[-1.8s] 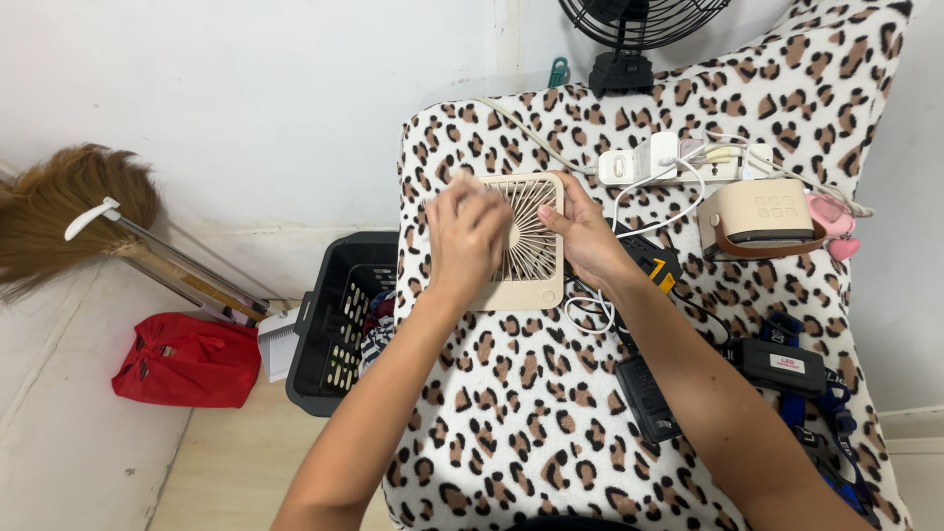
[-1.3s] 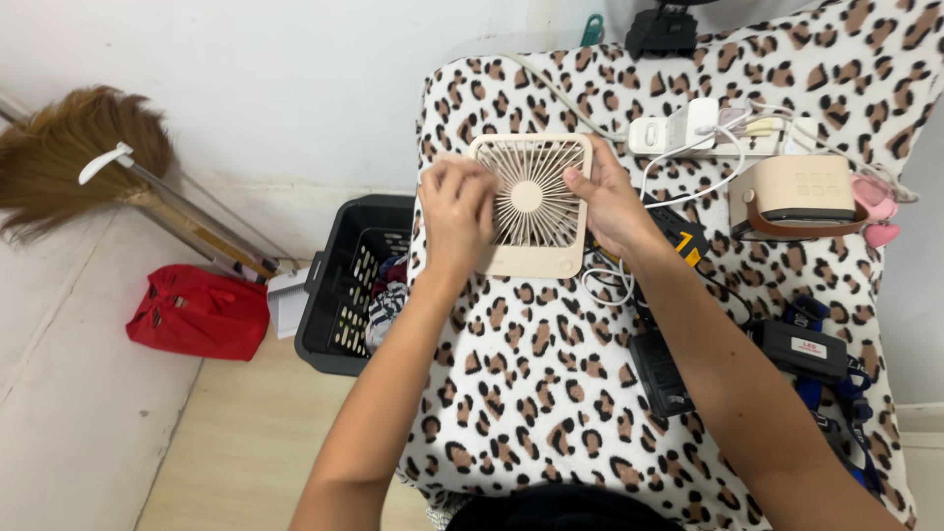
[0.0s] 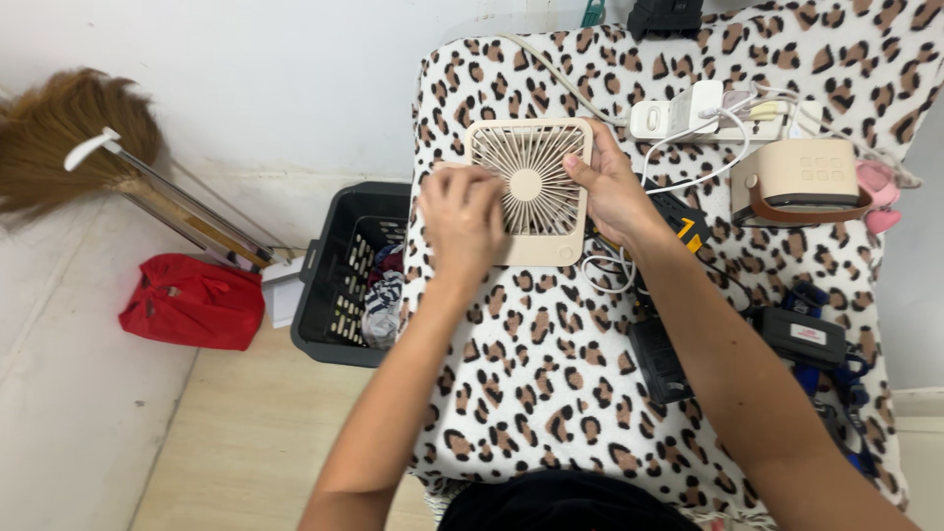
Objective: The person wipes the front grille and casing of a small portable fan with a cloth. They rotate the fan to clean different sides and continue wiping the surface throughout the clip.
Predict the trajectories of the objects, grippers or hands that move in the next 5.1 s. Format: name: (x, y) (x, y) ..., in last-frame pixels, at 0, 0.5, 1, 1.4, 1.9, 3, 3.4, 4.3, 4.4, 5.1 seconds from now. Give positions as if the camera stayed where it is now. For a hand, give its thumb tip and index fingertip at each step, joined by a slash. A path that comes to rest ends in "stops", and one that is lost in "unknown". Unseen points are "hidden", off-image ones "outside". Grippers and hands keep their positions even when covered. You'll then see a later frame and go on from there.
small pinkish patterned cloth: (454, 176) hidden hidden hidden hidden (483, 193) (480, 200) (473, 217) (479, 205) (492, 191)
left hand: (496, 193)/(499, 188) (480, 181)/(484, 179) (485, 206)/(487, 202) (491, 206)/(494, 203) (489, 208)/(494, 199) (500, 204)/(504, 200) (509, 202)/(512, 195) (503, 233)/(506, 227) (506, 220)/(511, 213) (508, 207)/(514, 196)
right hand: (568, 154)/(565, 122) (568, 155)/(566, 123) (569, 151)/(567, 121) (569, 154)/(568, 121) (539, 205)/(561, 116) (561, 203)/(584, 123) (559, 198)/(581, 126) (561, 198)/(574, 159) stops

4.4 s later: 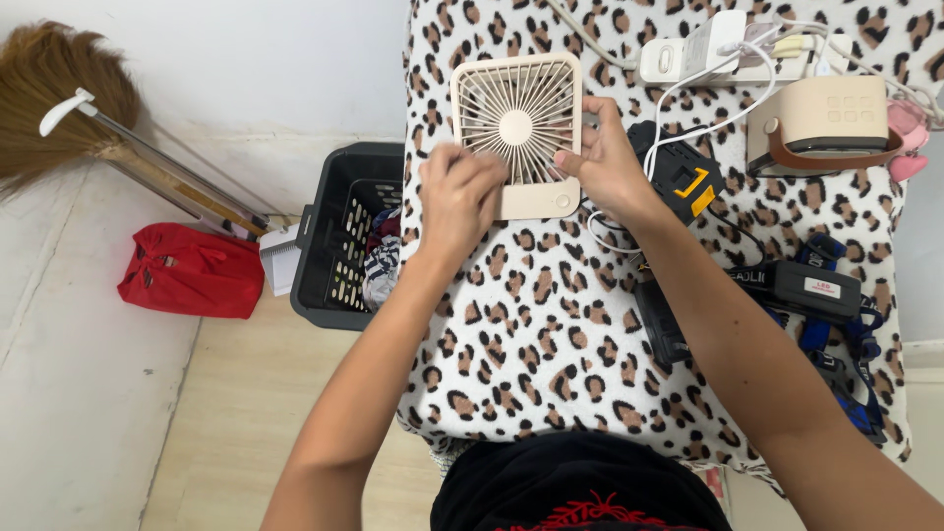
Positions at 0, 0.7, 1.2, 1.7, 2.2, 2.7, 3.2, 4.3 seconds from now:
small pinkish patterned cloth: (470, 162) (485, 147) (488, 190) (487, 193) (465, 183) (485, 186) (526, 178) (515, 197)
left hand: (500, 179)/(505, 171) (502, 165)/(508, 152) (521, 195)/(529, 196) (511, 206)/(517, 203) (490, 194)/(493, 191) (505, 203)/(508, 198) (555, 189)/(562, 188) (539, 217)/(548, 214)

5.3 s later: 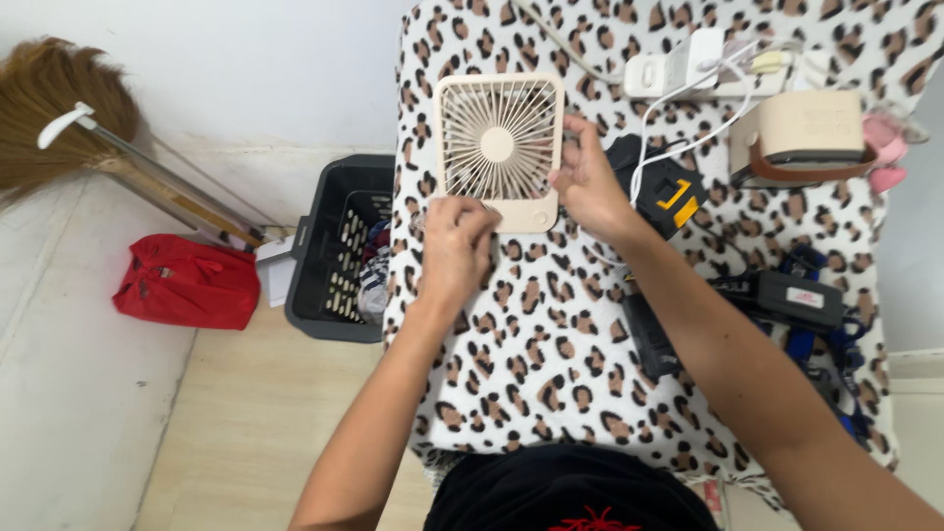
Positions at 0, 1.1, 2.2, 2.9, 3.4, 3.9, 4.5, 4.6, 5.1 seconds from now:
small beige portable fan: (499, 152) (495, 151) (515, 148) (514, 159) (521, 160) (509, 159) stops
small pinkish patterned cloth: hidden (448, 176) (459, 61) (456, 92) (469, 103) (451, 165) (469, 109) (473, 101) (446, 102)
left hand: (484, 228)/(493, 222) (454, 177)/(450, 168) (473, 76)/(461, 58) (487, 105)/(490, 97) (484, 123)/(485, 95) (430, 120)/(424, 98) (502, 118)/(513, 109) (523, 117)/(535, 108) (466, 104)/(475, 98)
right hand: (549, 170)/(555, 118) (544, 184)/(558, 96) (534, 140)/(531, 95) (537, 129)/(540, 97) (545, 132)/(549, 100) (543, 135)/(538, 99) (540, 142)/(544, 99) stops

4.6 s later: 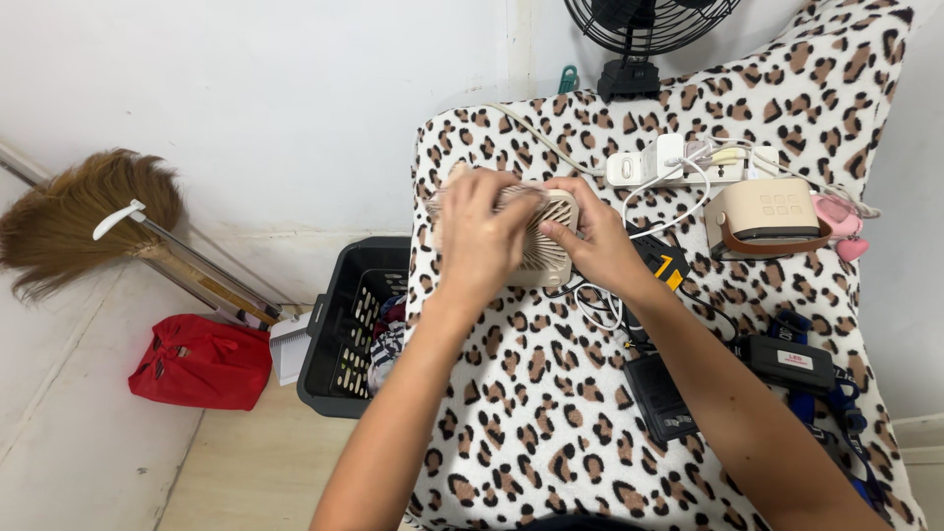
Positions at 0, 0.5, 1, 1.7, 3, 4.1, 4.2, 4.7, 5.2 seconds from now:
small pinkish patterned cloth: (484, 193) (462, 194) (460, 198) (466, 233) (543, 251) (569, 217) (557, 219) (558, 228) (565, 228)
left hand: (525, 206)/(534, 199) (478, 196)/(485, 192) (466, 195)/(474, 185) (451, 194)/(449, 185) (523, 200)/(527, 198) (524, 205)/(509, 187) (524, 208)/(509, 189) (520, 205)/(507, 184) (522, 207)/(503, 181)
right hand: (540, 225)/(542, 193) (539, 226)/(541, 188) (540, 225)/(542, 189) (539, 223)/(538, 189) (555, 203)/(548, 167) (586, 190)/(573, 158) (568, 202)/(564, 157) (572, 206)/(587, 182) (580, 210)/(587, 193)

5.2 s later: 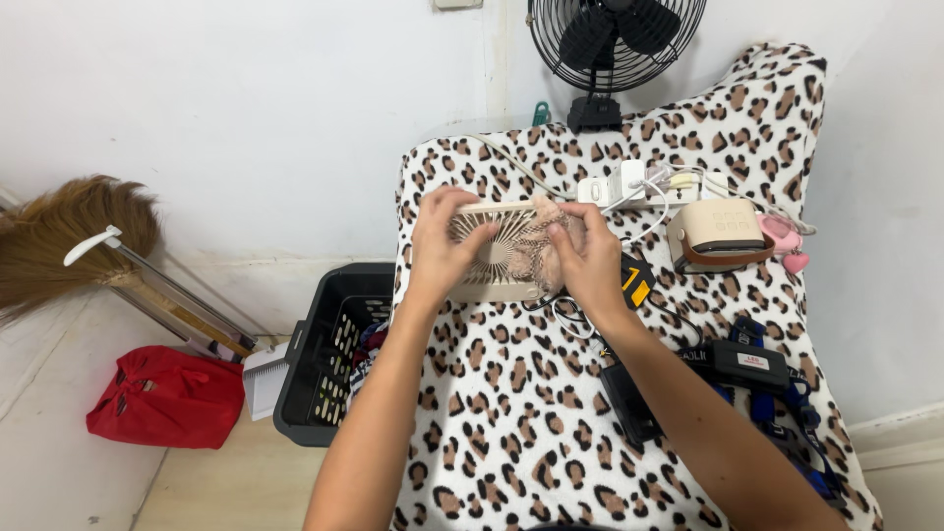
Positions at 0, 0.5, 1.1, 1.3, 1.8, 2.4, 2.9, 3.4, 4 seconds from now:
small beige portable fan: (494, 252) (486, 236) (484, 210) (479, 207) (493, 203) (491, 212) (509, 219) (519, 220) (518, 222)
small pinkish patterned cloth: (538, 245) (540, 236) (524, 231) (532, 237) (532, 250) (526, 262) (560, 245) (570, 240) (578, 237)
left hand: (498, 224)/(480, 201) (474, 235)/(467, 219) (456, 184)/(452, 182) (447, 179)/(445, 175) (468, 180)/(458, 175) (467, 188)/(460, 175) (483, 188)/(481, 182) (495, 191)/(491, 178) (493, 198)/(487, 183)
right hand: (552, 228)/(558, 212) (544, 220)/(554, 196) (535, 234)/(517, 209) (546, 228)/(529, 206) (533, 237)/(531, 214) (525, 245)/(524, 226) (552, 227)/(555, 208) (568, 226)/(563, 209) (573, 212)/(570, 196)

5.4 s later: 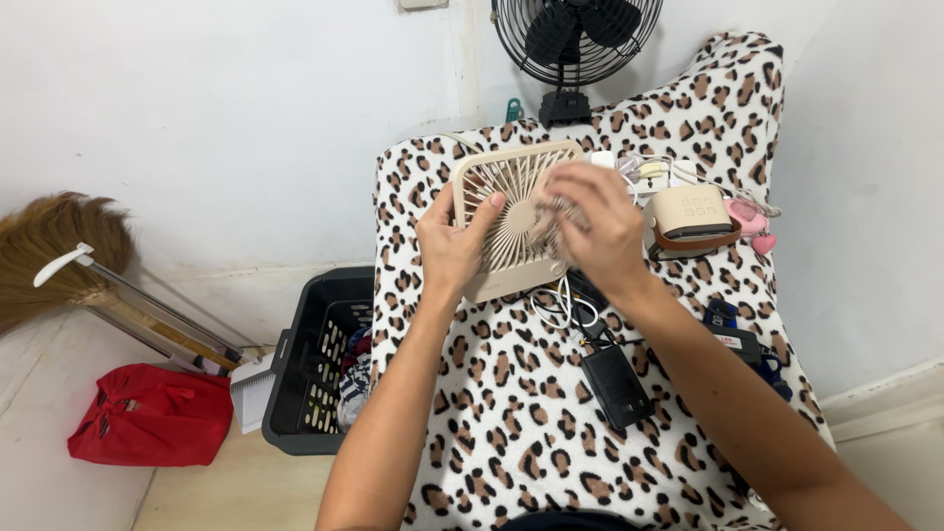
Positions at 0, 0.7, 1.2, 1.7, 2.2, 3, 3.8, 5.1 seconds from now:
small beige portable fan: (518, 223) (511, 222) (487, 197) (476, 193) (491, 192) (495, 208) (499, 227) (479, 231)
small pinkish patterned cloth: (556, 215) (555, 195) (517, 256) (527, 261) (510, 252) (516, 244) (533, 203) (537, 210)
left hand: (498, 197)/(488, 183) (480, 193)/(479, 181) (451, 171)/(454, 166) (438, 165)/(440, 161) (455, 163)/(457, 160) (466, 178)/(470, 181) (472, 198)/(471, 190) (463, 214)/(450, 199)
right hand: (547, 197)/(548, 184) (549, 182)/(538, 165) (514, 244)/(497, 237) (541, 251)/(522, 242) (506, 255)/(507, 228) (517, 231)/(505, 221) (525, 195)/(518, 180) (534, 180)/(532, 166)

